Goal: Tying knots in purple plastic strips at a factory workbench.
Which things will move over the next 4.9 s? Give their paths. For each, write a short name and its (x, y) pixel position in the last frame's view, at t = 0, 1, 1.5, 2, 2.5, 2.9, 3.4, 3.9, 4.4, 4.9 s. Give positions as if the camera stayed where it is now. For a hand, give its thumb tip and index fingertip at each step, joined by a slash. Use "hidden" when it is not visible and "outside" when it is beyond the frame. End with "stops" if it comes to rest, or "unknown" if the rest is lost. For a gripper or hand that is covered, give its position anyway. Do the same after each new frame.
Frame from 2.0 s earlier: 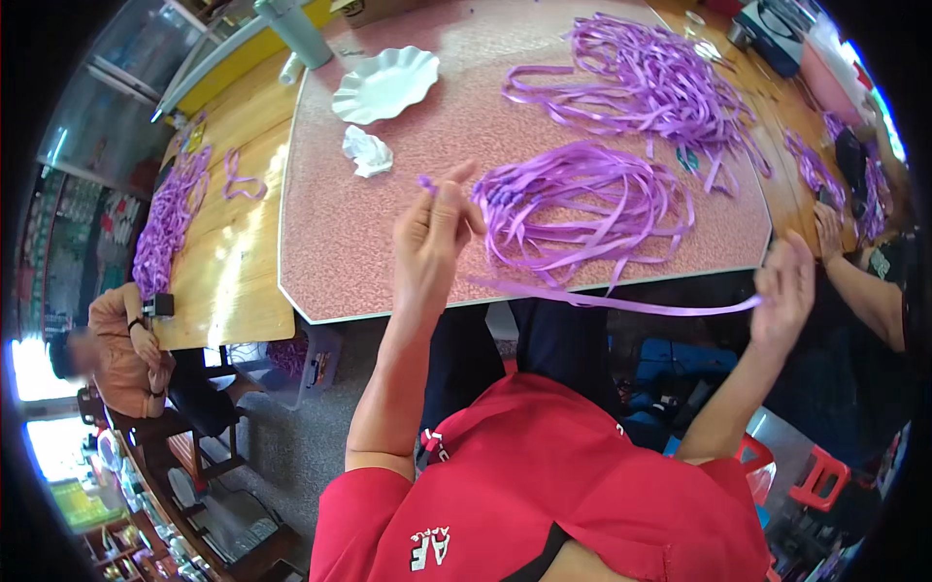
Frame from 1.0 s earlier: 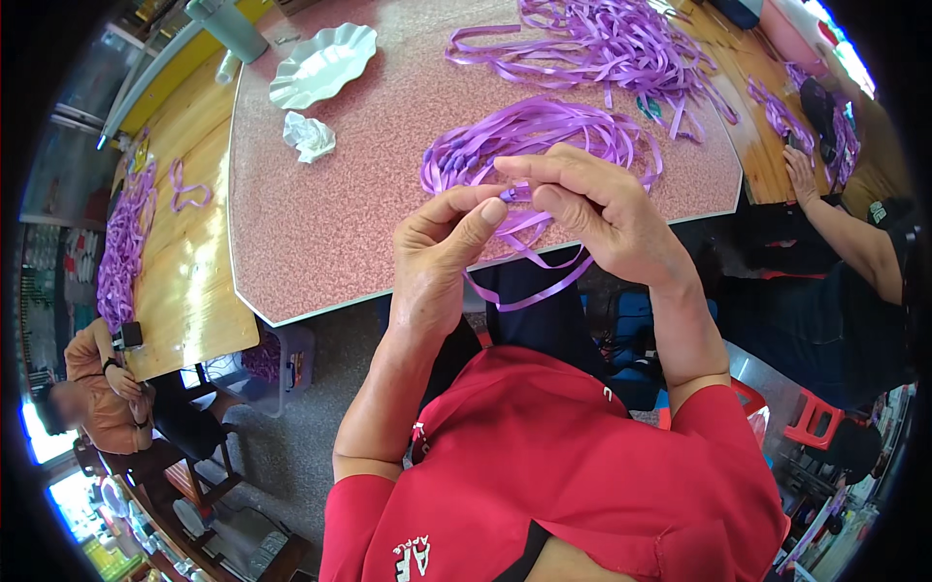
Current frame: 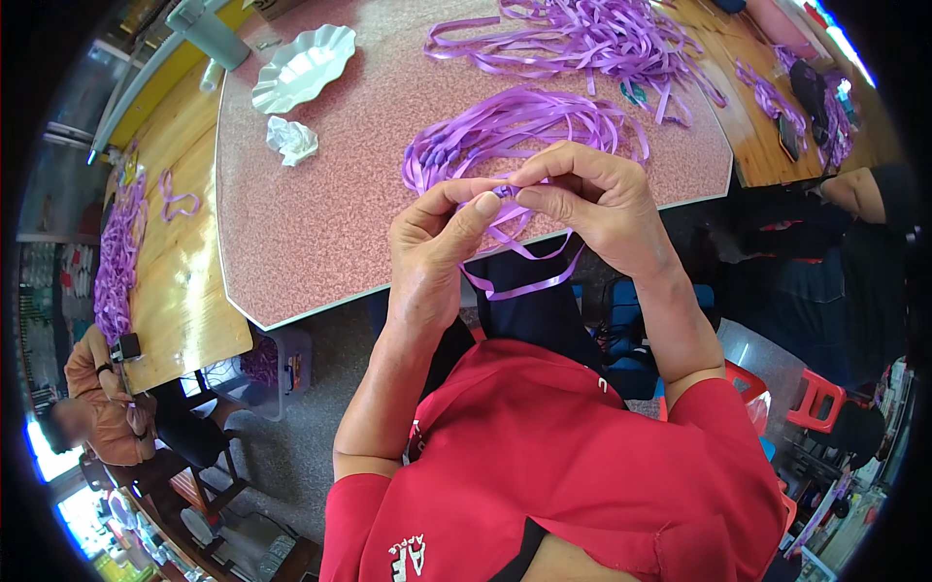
purple plastic strip: (527, 276) (527, 273) (540, 249) (490, 279) stops
bundle of looped purple strips: (513, 135) (513, 135) (513, 135) (532, 158) (469, 162) stops
purple plastic strip: hidden hidden hidden hidden hidden hidden outside outside (552, 38) (526, 15)
left hand: (490, 201)/(496, 189) (497, 205)/(501, 196) (443, 156)/(447, 139) (473, 155)/(445, 101) (411, 172)/(392, 109) (459, 187)/(444, 130) outside (512, 15)/(517, 27) (545, 8)/(549, 17) outside
right hand: (530, 199)/(519, 183) (517, 201)/(510, 185) (597, 132)/(585, 102) (603, 167)/(617, 125) (621, 98)/(621, 85) (538, 63)/(541, 60) outside outside (551, 15)/(527, 19) (638, 2)/outside

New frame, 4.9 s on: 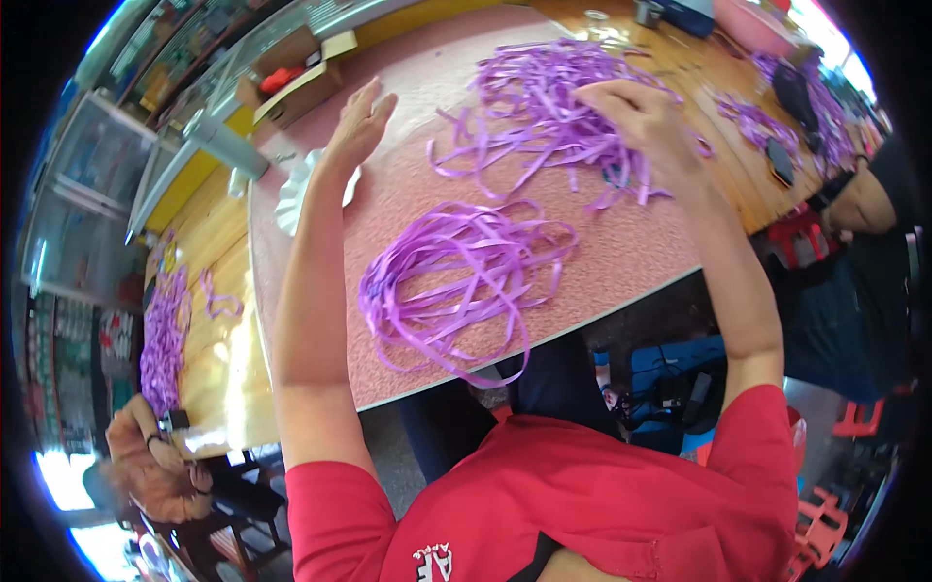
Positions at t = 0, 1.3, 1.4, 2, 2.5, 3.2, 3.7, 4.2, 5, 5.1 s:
purple plastic strip: (495, 134) (461, 234) (460, 235) (463, 265) (463, 274) (460, 280) (452, 278) (458, 284) (461, 274) (461, 276)
left hand: (391, 94)/(380, 82) (461, 239)/(476, 247) (459, 241)/(473, 248) (448, 253)/(470, 280) (456, 295)/(451, 290) (456, 303)/(452, 301) (440, 286)/(440, 281) (443, 284)/(448, 276) (455, 284)/(440, 277) (453, 284)/(444, 283)
right hand: (594, 93)/(580, 86) (476, 251)/(456, 229) (474, 253)/(456, 231) (477, 267)/(471, 259) (476, 273)/(468, 266) (464, 277)/(461, 283) (467, 273)/(460, 271) (474, 282)/(467, 276) (474, 272)/(466, 278) (474, 272)/(465, 278)

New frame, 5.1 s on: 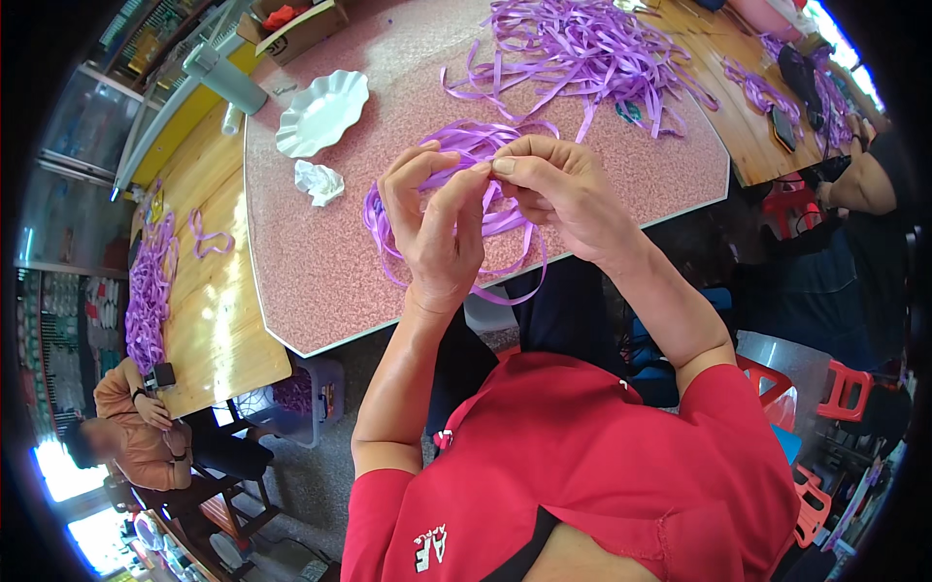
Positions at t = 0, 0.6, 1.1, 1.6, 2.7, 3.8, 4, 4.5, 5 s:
purple plastic strip: (491, 166) (491, 172) (497, 177) (502, 183) (506, 188) (495, 236) (504, 257) (609, 187) (598, 150)
left hand: (479, 178)/(474, 170) (494, 181)/(476, 170) (494, 182)/(485, 178) (492, 184)/(495, 179) (496, 187)/(501, 182) (487, 244)/(482, 245) (489, 274)/(487, 268) (560, 114)/(562, 110) (405, 178)/(409, 184)
right hand: (505, 161)/(495, 169) (510, 180)/(504, 168) (518, 185)/(507, 174) (517, 191)/(510, 179) (519, 194)/(512, 182) (521, 219)/(522, 217) (523, 244)/(530, 240) (692, 318)/(677, 302) (756, 130)/(742, 125)

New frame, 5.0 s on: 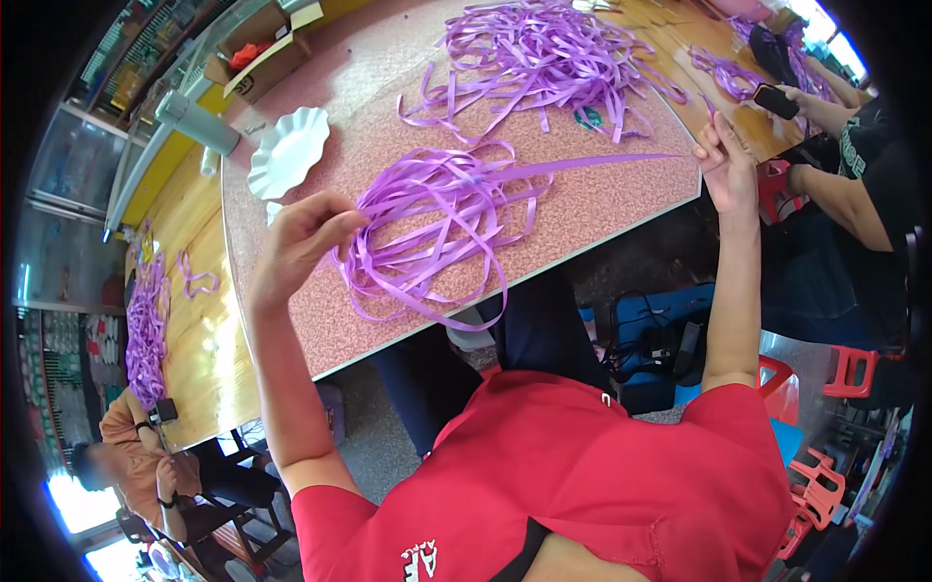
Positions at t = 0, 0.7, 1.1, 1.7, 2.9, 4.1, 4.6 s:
purple plastic strip: (546, 167) (445, 247) (428, 249) (429, 241) (439, 243) (427, 242) (423, 232)
left hand: (356, 221)/(362, 225) (430, 251)/(441, 250) (399, 259)/(412, 261) (418, 239)/(431, 260) (436, 257)/(429, 257) (404, 255)/(387, 220) (427, 244)/(365, 209)
right hand: (722, 119)/(707, 116) (446, 254)/(425, 224) (438, 244)/(434, 235) (443, 251)/(433, 243) (443, 235)/(438, 236) (446, 247)/(433, 238) (442, 238)/(433, 228)

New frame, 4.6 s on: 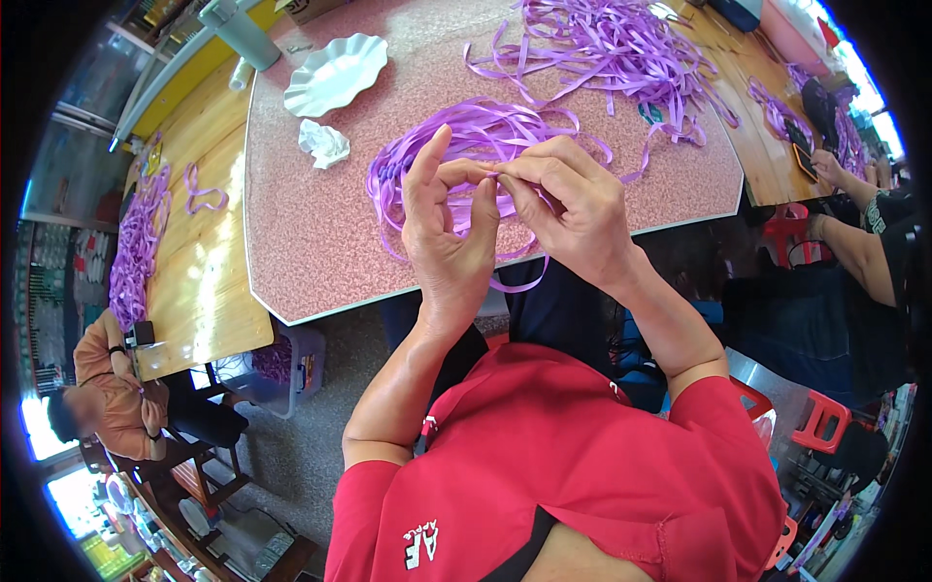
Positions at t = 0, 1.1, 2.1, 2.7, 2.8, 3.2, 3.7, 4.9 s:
purple plastic strip: (497, 172) (498, 168) (502, 180) (515, 188) (515, 188) (512, 189) (524, 189) (519, 190)
left hand: (493, 186)/(440, 132) (493, 184)/(483, 171) (491, 184)/(486, 179) (500, 188)/(498, 182) (501, 189)/(499, 182) (501, 190)/(497, 183) (507, 192)/(502, 187) (505, 201)/(503, 183)
right hand: (514, 183)/(511, 170) (511, 170)/(505, 173) (516, 189)/(510, 171) (531, 198)/(518, 177) (532, 196)/(519, 178) (529, 196)/(518, 177) (529, 193)/(521, 180) (546, 189)/(536, 182)

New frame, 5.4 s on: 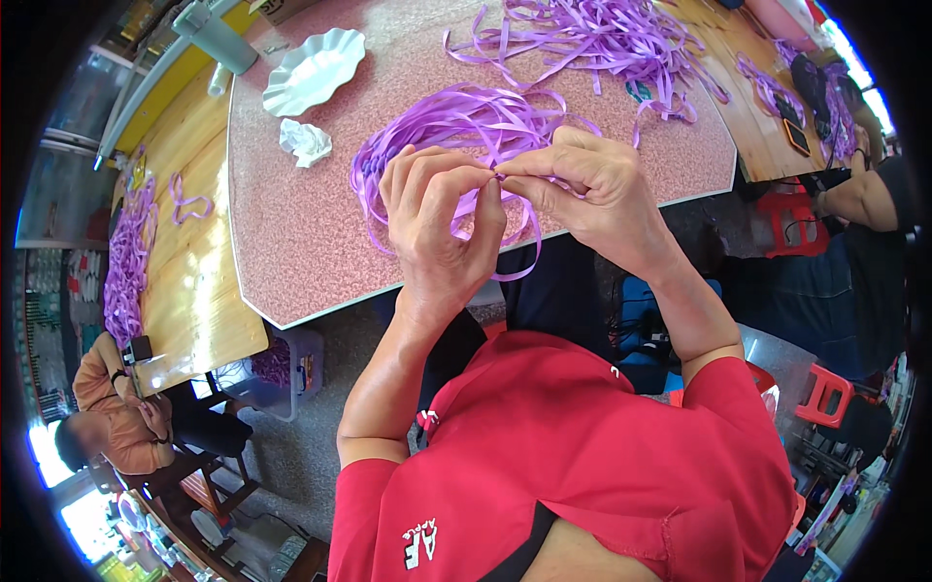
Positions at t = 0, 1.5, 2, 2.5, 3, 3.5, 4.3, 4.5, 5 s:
purple plastic strip: (501, 176) (616, 189) (519, 219) (550, 239) (560, 228) (523, 195) (515, 158) (534, 164) (507, 165)
left hand: (488, 185)/(485, 174) (469, 259)/(463, 281) (396, 253)/(401, 282) (417, 236)/(417, 254) (543, 245)/(551, 214) (326, 219)/(336, 241) (228, 229)/(231, 233) (288, 206)/(285, 197) (633, 181)/(641, 161)
right hand: (520, 184)/(510, 166) (493, 261)/(515, 244) (586, 185)/(586, 167) (580, 225)/(577, 209) (572, 241)/(570, 223) (617, 199)/(615, 189) (698, 148)/(689, 146) (697, 155)/(684, 142) (648, 208)/(642, 180)

